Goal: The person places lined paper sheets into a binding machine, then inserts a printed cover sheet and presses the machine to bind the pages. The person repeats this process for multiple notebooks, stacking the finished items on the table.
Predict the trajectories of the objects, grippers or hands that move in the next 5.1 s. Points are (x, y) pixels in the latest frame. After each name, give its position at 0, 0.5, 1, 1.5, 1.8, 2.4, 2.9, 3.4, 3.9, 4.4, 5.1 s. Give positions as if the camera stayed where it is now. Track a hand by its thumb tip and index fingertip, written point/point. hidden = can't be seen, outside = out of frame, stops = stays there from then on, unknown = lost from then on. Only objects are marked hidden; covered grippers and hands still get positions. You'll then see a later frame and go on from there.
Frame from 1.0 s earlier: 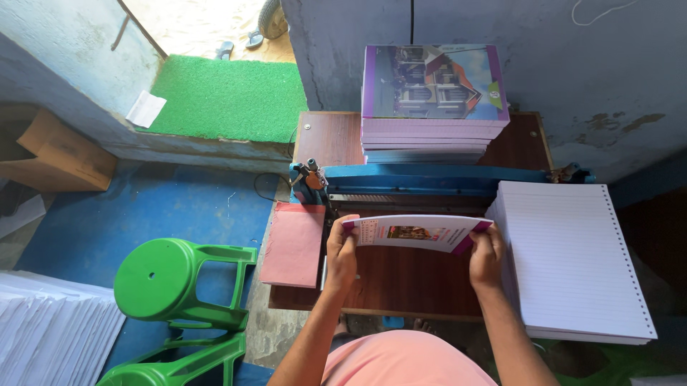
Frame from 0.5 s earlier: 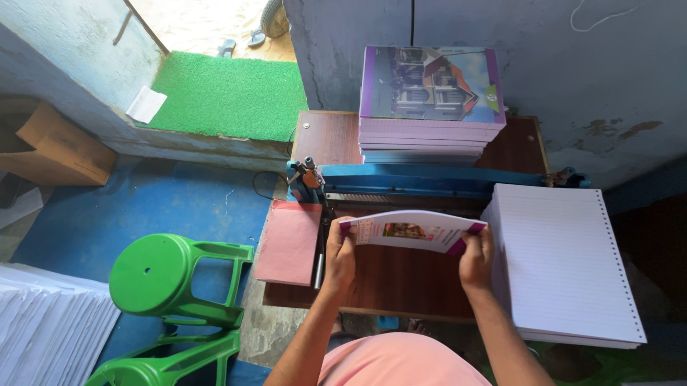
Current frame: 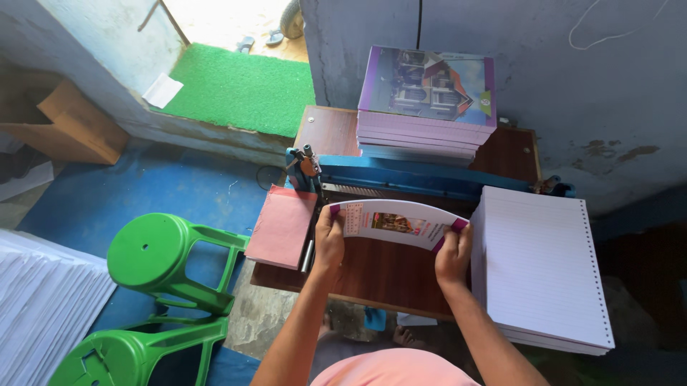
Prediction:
bundle of lined sheets with printed cover: (397, 222) (396, 221) (398, 224) (396, 225) (395, 226) (392, 220) (388, 249) (392, 246) stops
left hand: (341, 211)/(347, 210) (340, 208)/(345, 206) (341, 213)/(344, 210) (338, 214)/(343, 211) (338, 213)/(342, 212) (331, 215)/(337, 209) (322, 252)/(337, 245) (332, 257)/(345, 247) (333, 253)/(346, 243) (333, 250)/(346, 244) (349, 229)/(347, 203)
right hand: (450, 230)/(447, 225) (448, 232)/(446, 225) (457, 236)/(451, 235) (455, 234)/(450, 231) (458, 235)/(456, 235) (463, 237)/(455, 227) (449, 287)/(447, 277) (443, 280)/(446, 269) (447, 276)/(449, 266) (444, 286)/(447, 276) (446, 280)/(449, 269)

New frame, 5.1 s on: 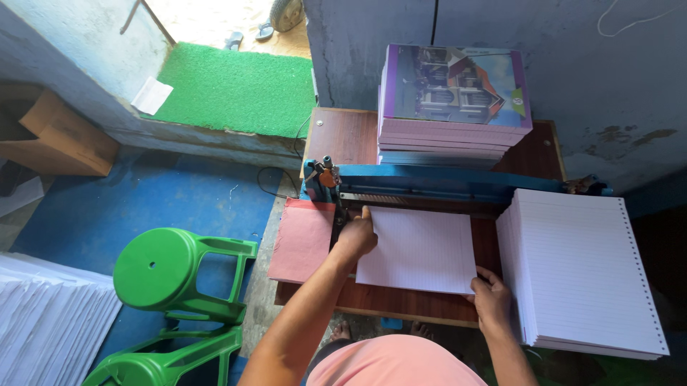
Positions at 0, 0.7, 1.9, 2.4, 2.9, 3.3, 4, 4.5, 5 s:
bundle of lined sheets with printed cover: (416, 250) (416, 249) (402, 237) stops
left hand: (368, 234)/(362, 206) (370, 238)/(357, 209) (393, 269)/(395, 269) (381, 258)/(375, 260) (373, 258)/(370, 259) (372, 261)/(373, 260) (374, 264)/(376, 265) stops
right hand: (473, 281)/(474, 269) (473, 280)/(473, 269) (459, 261)/(457, 249) (444, 256)/(453, 245) (441, 247)/(451, 240) (441, 266)/(445, 245) (438, 269)/(440, 255) stops

